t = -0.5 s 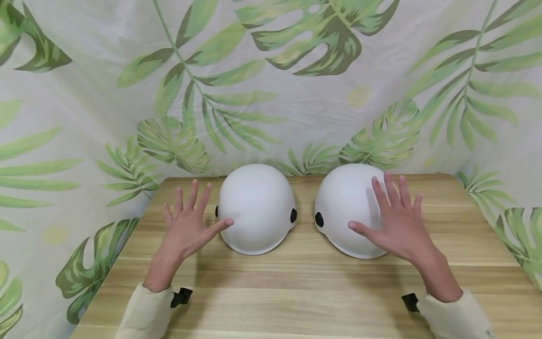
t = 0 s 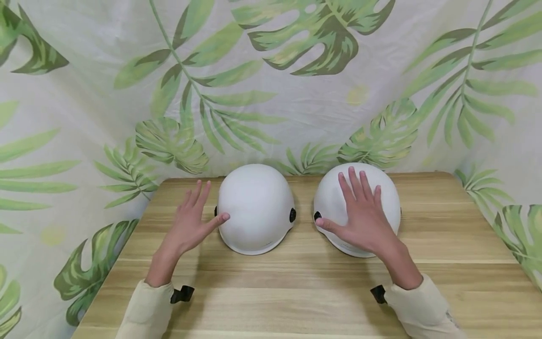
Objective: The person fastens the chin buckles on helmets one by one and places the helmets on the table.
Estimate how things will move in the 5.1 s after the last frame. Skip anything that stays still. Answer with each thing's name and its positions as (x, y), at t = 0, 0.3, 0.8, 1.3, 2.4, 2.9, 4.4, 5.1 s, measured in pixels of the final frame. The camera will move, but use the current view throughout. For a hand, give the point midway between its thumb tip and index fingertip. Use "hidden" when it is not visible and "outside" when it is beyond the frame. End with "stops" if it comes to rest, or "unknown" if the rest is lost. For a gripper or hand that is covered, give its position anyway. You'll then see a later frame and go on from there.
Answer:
white helmet: (255, 209) (255, 209) (255, 209) (255, 209) (254, 208) (251, 207) (245, 202) (244, 201)
left hand: (209, 197) (208, 193) (207, 191) (207, 192) (212, 199) (210, 193) (203, 186) (199, 182)
right hand: (319, 196) (304, 195) (282, 196) (275, 195) (273, 196) (271, 196) (268, 192) (267, 193)

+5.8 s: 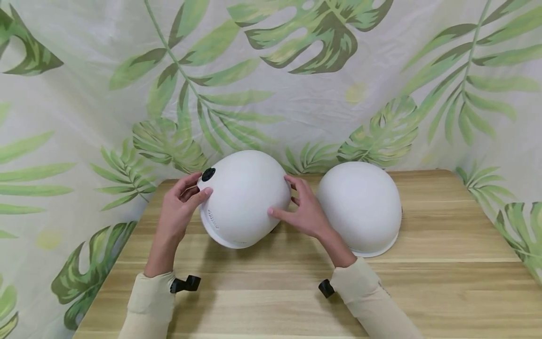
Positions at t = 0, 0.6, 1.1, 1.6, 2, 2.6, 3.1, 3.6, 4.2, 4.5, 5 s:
white helmet: (245, 199) (243, 199) (245, 199) (245, 199) (246, 199) (252, 199) (254, 196) (258, 200) (255, 200) (251, 202) (250, 201)
left hand: (197, 181) (197, 177) (202, 173) (215, 175) (219, 176) (198, 193) (207, 203) (213, 209) (205, 204) (200, 201) (202, 200)
right hand: (267, 192) (266, 192) (267, 194) (264, 194) (265, 194) (270, 192) (275, 192) (279, 188) stops

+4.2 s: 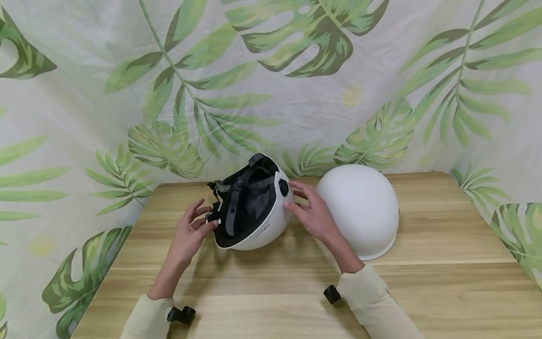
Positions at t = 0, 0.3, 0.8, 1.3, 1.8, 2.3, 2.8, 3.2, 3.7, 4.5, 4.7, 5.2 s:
left hand: (202, 208) (197, 204) (199, 204) (196, 201) (197, 201) (194, 198) (194, 197) (192, 194) (192, 193) (194, 193) (197, 192) (199, 194)
right hand: (276, 191) (276, 190) (277, 193) (276, 198) (278, 199) (277, 201) (278, 203) (278, 205) (278, 208) (274, 213) stops

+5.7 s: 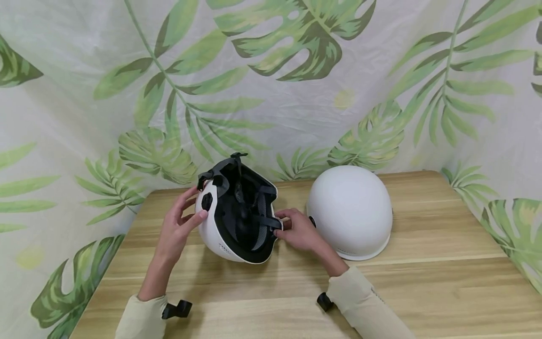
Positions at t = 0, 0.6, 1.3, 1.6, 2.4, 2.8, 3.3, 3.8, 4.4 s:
right hand: (265, 224) (263, 228) (263, 218) (256, 202) (223, 189) (218, 190) (216, 192) (220, 188) (231, 180)

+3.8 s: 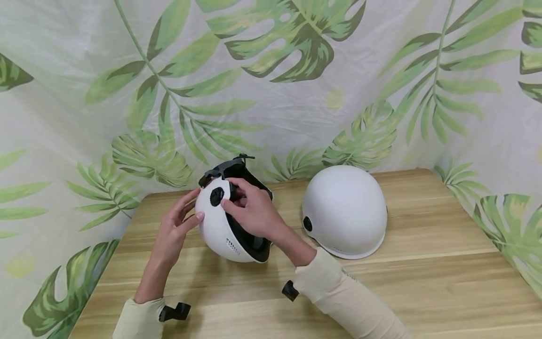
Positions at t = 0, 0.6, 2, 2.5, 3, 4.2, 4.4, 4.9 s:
right hand: (215, 190) (226, 182) (239, 179) (242, 179) (247, 180) (260, 182) (262, 185) (262, 193)

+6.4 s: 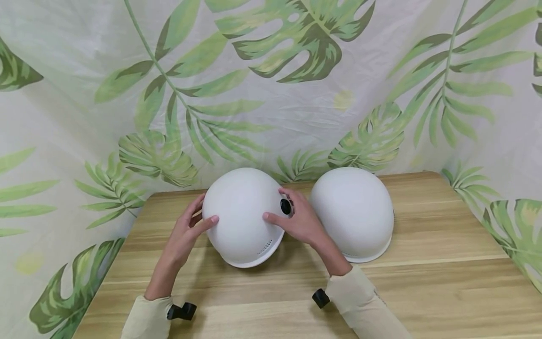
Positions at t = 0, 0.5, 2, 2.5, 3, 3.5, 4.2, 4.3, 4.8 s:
left hand: (203, 204) (207, 207) (202, 207) (216, 196) (251, 185) (283, 184) (313, 195) (313, 197) (311, 204)
right hand: (263, 200) (263, 202) (260, 206) (287, 198) (341, 185) (368, 188) (366, 195) stops

